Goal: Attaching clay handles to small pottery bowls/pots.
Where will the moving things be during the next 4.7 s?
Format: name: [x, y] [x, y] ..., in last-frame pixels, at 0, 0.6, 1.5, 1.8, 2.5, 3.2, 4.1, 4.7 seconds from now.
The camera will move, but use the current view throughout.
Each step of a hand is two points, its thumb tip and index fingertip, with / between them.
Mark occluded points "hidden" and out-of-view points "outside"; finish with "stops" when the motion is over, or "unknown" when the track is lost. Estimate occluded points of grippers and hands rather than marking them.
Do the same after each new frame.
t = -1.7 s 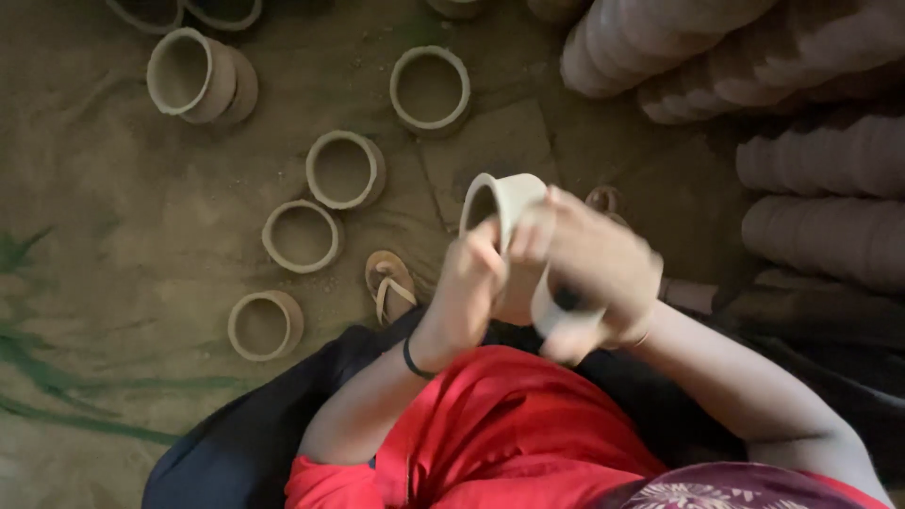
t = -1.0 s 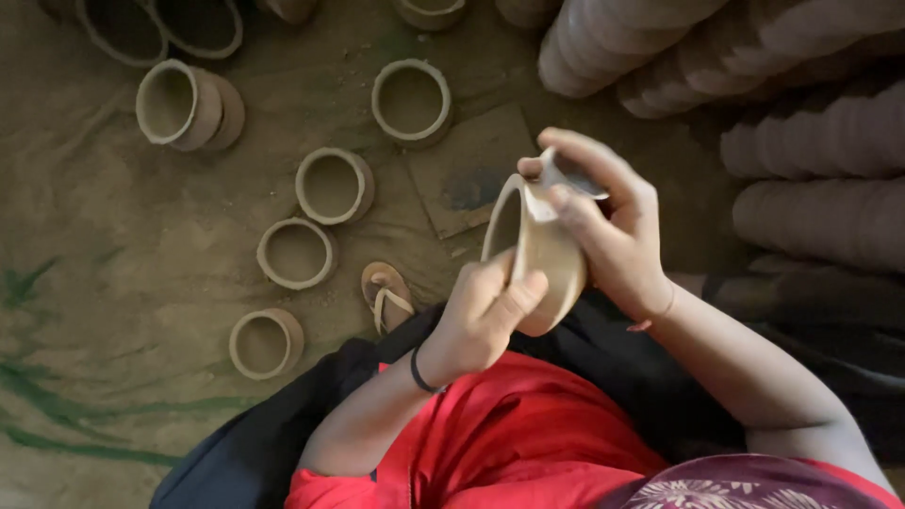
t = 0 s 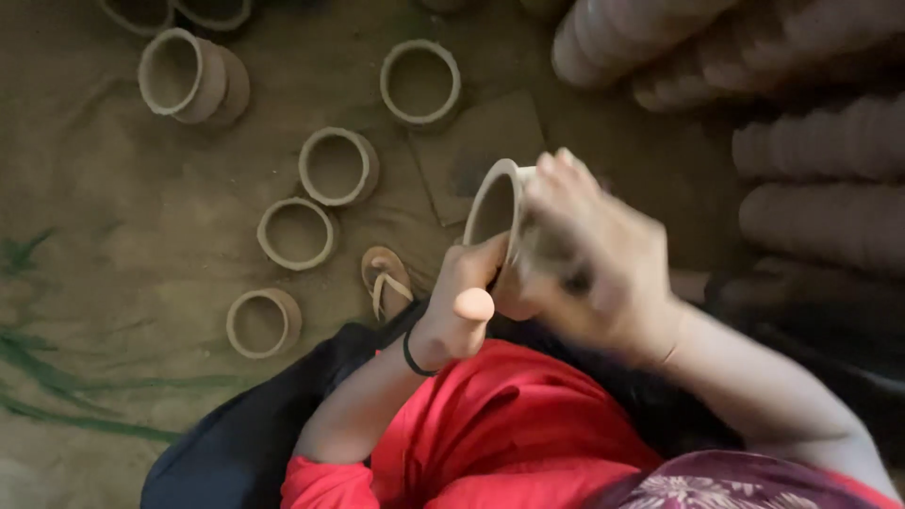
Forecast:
small clay bowl: [509, 233] [555, 257] [540, 236] [538, 237] [532, 240] [540, 234] [531, 237] [525, 258]
ring-shaped scraping tool: [559, 262] [552, 168] [538, 283] [538, 276] [537, 272] [538, 283] [533, 286] [597, 221]
left hand: [493, 275]/[541, 242] [557, 334]/[532, 307] [493, 246]/[545, 239] [494, 247]/[535, 250] [497, 244]/[539, 243] [484, 244]/[550, 255] [480, 249]/[544, 247] [481, 241]/[540, 235]
right hand: [528, 270]/[535, 190] [560, 184]/[525, 163] [503, 291]/[517, 231] [514, 295]/[510, 225] [510, 292]/[508, 222] [503, 302]/[513, 225] [499, 307]/[506, 236] [543, 265]/[542, 199]

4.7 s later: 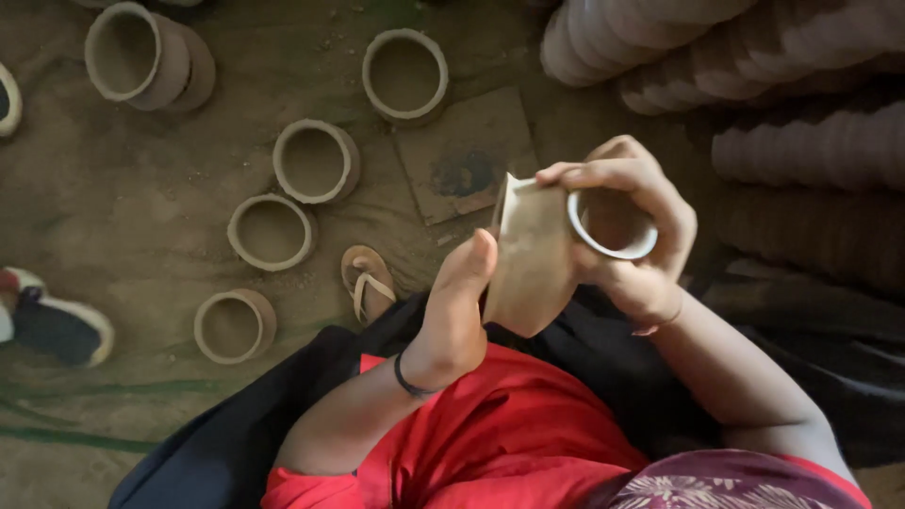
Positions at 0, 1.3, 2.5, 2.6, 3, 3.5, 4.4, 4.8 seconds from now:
small clay bowl: [530, 254] [523, 233] [511, 237] [510, 248] [523, 231] [558, 263] [487, 200] [451, 173]
ring-shaped scraping tool: [612, 221] [536, 252] [514, 255] [542, 227] [537, 262] [577, 173] [500, 311] [588, 131]
left hand: [482, 234]/[540, 230] [462, 226]/[534, 212] [460, 212]/[519, 211] [470, 237]/[524, 237] [472, 228]/[534, 227] [570, 314]/[552, 305] [485, 195]/[504, 182] [487, 204]/[475, 201]
right hand: [554, 264]/[556, 196] [504, 288]/[507, 230] [498, 273]/[517, 200] [521, 238]/[530, 177] [521, 265]/[541, 201] [573, 182]/[554, 172] [490, 316]/[491, 252] [606, 117]/[572, 123]

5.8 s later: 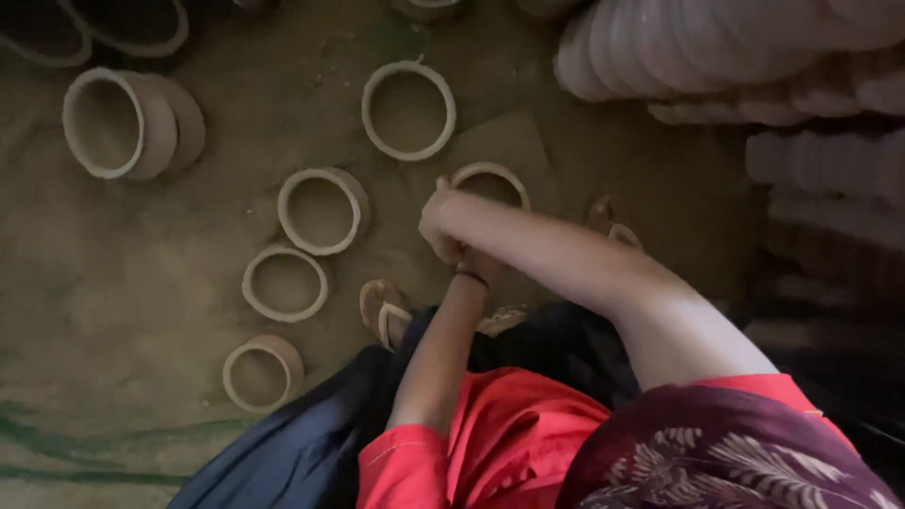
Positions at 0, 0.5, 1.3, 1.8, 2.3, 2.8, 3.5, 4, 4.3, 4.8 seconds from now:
small clay bowl: [489, 198] [479, 202] [489, 205] [494, 211] [495, 202] [495, 194] [493, 188] [498, 178] [492, 187] [490, 180]
ring-shaped scraping tool: [526, 179] [535, 194] hidden hidden hidden [556, 216] hidden hidden hidden [552, 159]
left hand: [518, 231]/[513, 217] [510, 216]/[508, 214] [534, 216]/[514, 187] [524, 238]/[525, 213] [526, 228]/[527, 222] [512, 231]/[522, 205] [521, 221]/[524, 187] [522, 220]/[522, 212] [522, 214]/[524, 198] [522, 213]/[509, 167]
right hand: [457, 252]/[458, 239] [519, 211]/[519, 176] [532, 165]/[512, 153] [439, 212]/[436, 206] [473, 217]/[457, 204] [552, 206]/[550, 188] [513, 140]/[496, 136] [439, 206]/[436, 199] [473, 167]/[459, 147] [565, 147]/[546, 143]

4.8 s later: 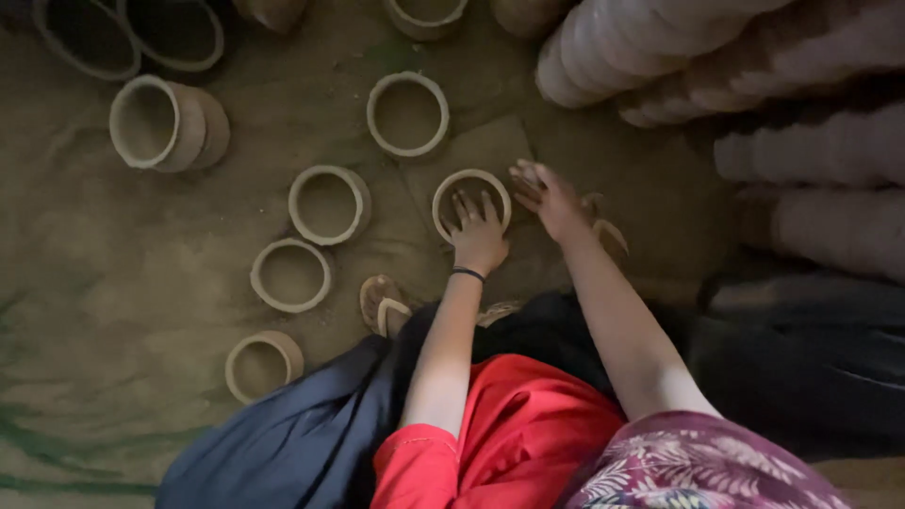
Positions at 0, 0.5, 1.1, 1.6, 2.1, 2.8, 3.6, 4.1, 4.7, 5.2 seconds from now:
small clay bowl: [471, 208] [470, 211] [470, 200] [462, 207] [469, 246] [440, 186] [473, 180] [434, 177] [555, 184] outside
ring-shaped scraping tool: [526, 187] hidden hidden hidden hidden hidden [518, 151] [470, 222] [441, 229] [424, 255]
left hand: [502, 237]/[487, 195] [513, 224]/[500, 203] [514, 198]/[507, 172] [503, 210]/[491, 183] [443, 221]/[430, 209] [452, 203]/[457, 197] [475, 210]/[440, 180] [449, 194]/[468, 181] [412, 203]/[436, 196] [411, 233]/[422, 231]
right hand: [536, 175]/[521, 173] [485, 162]/[474, 166] [423, 238]/[411, 222] [495, 199]/[493, 176] [435, 208]/[441, 185] [485, 259]/[501, 242] [494, 179]/[500, 132] [489, 235]/[474, 205] [584, 197]/[576, 189] outside

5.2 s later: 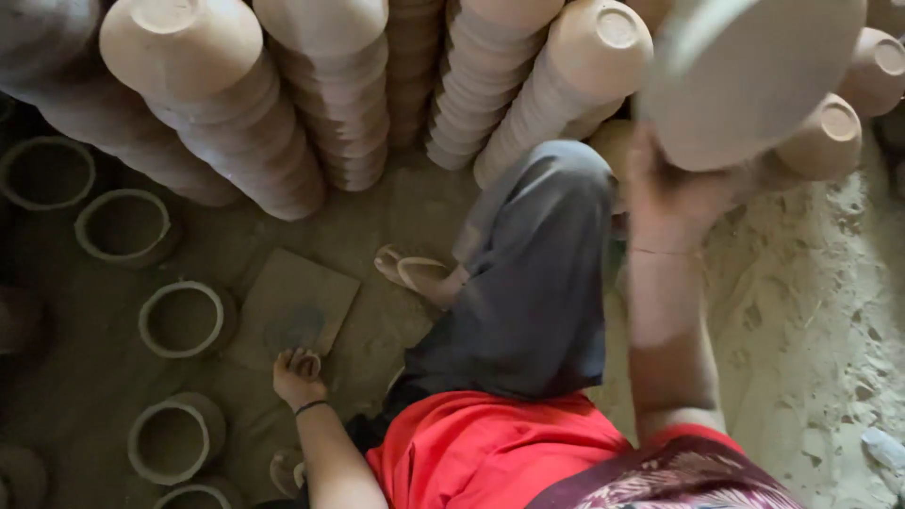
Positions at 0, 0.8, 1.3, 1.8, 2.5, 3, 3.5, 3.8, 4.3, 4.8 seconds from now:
small clay bowl: [749, 78] [656, 148] [656, 148] [656, 148] [656, 148] [656, 148] [656, 148] [656, 148] hidden hidden
ring-shaped scraping tool: [305, 365] [314, 351] [317, 348] [320, 349] [315, 342] [314, 348] [323, 342] [324, 348] [325, 353] [330, 345]
left hand: [277, 358]/[288, 348] [288, 343]/[294, 333] [287, 339]/[295, 328] [293, 338]/[301, 328] [292, 336]/[298, 327] [286, 338]/[295, 328] [295, 334]/[304, 326] [296, 337]/[308, 329] [294, 342]/[306, 334] [297, 340]/[310, 328]
right hand: [722, 130]/[708, 111] [714, 170]/[716, 173] [391, 375]/[379, 349] [426, 396]/[427, 364] [481, 270]/[465, 266] [458, 364]/[435, 327] [563, 245]/[554, 214] [542, 219]/[536, 222] [577, 190]/[558, 172] [366, 361]/[317, 327]

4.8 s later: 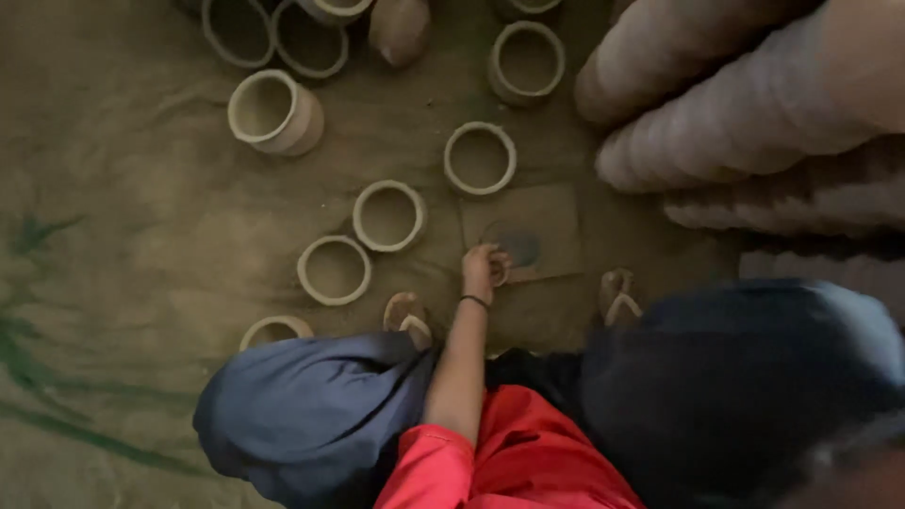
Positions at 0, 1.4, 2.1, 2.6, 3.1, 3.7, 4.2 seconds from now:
ring-shaped scraping tool: [496, 271] [554, 277] [546, 216] [612, 215] [622, 211] [678, 331] [688, 334]
small clay bowl: [334, 270] [318, 256] [506, 278] [605, 302] [583, 268] [605, 282] [599, 296]
left hand: [487, 243]/[499, 247] [337, 258]/[335, 260] [420, 239]/[459, 240] [548, 262]/[545, 278] [498, 220]/[528, 243] [501, 277]/[575, 235] [537, 330]/[573, 269]
right hand: [732, 351]/[766, 301] [559, 255]/[539, 262] [586, 196]/[528, 213] [646, 173]/[591, 222] [650, 186]/[593, 210] [667, 367]/[643, 291] [671, 388]/[650, 322]

